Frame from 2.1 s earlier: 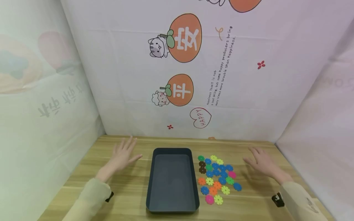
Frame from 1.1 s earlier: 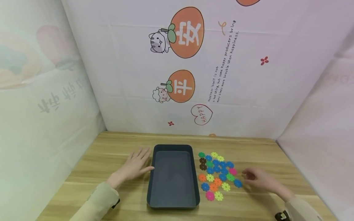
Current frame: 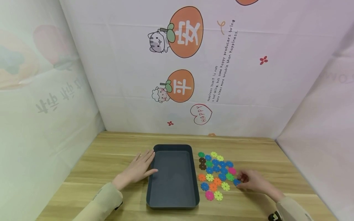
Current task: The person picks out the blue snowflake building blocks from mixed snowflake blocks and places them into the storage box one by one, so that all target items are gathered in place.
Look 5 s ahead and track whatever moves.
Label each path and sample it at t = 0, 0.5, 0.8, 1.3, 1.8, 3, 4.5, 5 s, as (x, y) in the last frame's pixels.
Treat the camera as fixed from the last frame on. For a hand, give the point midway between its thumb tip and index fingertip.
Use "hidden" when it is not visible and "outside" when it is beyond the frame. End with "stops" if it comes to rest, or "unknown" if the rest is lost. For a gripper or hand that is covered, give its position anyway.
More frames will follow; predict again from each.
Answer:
blue snowflake block: (237, 182) (236, 182) (237, 182) (235, 181) (224, 173) (173, 178) (162, 194) (162, 194)
right hand: (241, 184) (241, 184) (241, 183) (241, 180) (230, 171) (178, 176) (172, 186) (193, 173)

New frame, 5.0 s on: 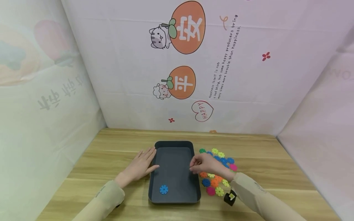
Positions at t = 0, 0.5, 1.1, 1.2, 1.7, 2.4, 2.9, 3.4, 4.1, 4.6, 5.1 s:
blue snowflake block: (231, 161) (231, 161) (231, 161) (231, 161) (229, 160) (230, 159) (232, 160) (226, 156) (203, 154) (186, 160) (170, 171)
right hand: (194, 169) (222, 158) (236, 158) (236, 160) (235, 161) (236, 161) (237, 159) (232, 156) (208, 152) (192, 158) (176, 169)

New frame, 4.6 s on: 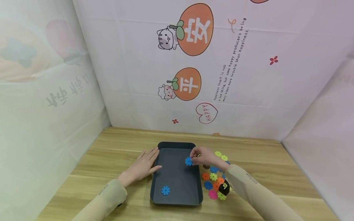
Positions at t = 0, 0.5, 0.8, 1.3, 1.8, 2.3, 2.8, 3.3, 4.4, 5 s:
blue snowflake block: (189, 161) (173, 172) (169, 176) (167, 179) (166, 180) stops
right hand: (195, 159) (179, 170) (175, 173) (173, 177) (172, 179) (172, 180) (178, 174) (203, 160) (231, 166) (231, 166)

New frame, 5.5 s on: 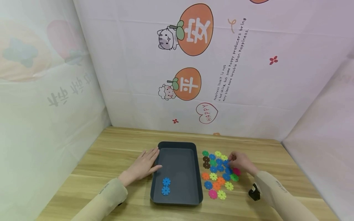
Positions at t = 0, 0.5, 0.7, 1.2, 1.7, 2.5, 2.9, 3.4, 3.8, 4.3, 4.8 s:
blue snowflake block: (226, 163) (221, 159) (215, 158) (200, 156) (186, 160) (170, 169) (169, 171) (168, 173) stops
right hand: (233, 163) (228, 159) (221, 158) (205, 155) (192, 158) (175, 167) (174, 169) (173, 170) (173, 171) (173, 170) (186, 159)

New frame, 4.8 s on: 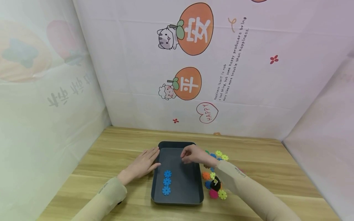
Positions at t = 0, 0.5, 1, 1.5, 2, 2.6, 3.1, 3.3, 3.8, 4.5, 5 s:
blue snowflake block: (229, 170) (229, 170) (229, 170) (229, 170) (228, 170) (228, 169) (229, 169) (228, 169) (221, 162) (191, 156) (175, 164)
right hand: (186, 159) (215, 152) (230, 164) (234, 170) (233, 171) (233, 171) (233, 170) (233, 169) (228, 162) (197, 154) (180, 160)

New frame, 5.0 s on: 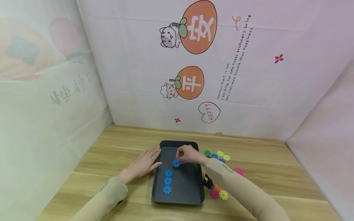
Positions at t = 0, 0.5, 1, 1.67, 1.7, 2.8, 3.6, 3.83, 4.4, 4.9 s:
blue snowflake block: (176, 163) (172, 164) (170, 165) stops
right hand: (181, 160) (176, 161) (175, 161) (174, 162) (174, 162) (205, 151) (229, 163) (228, 163) (227, 163) (224, 162)

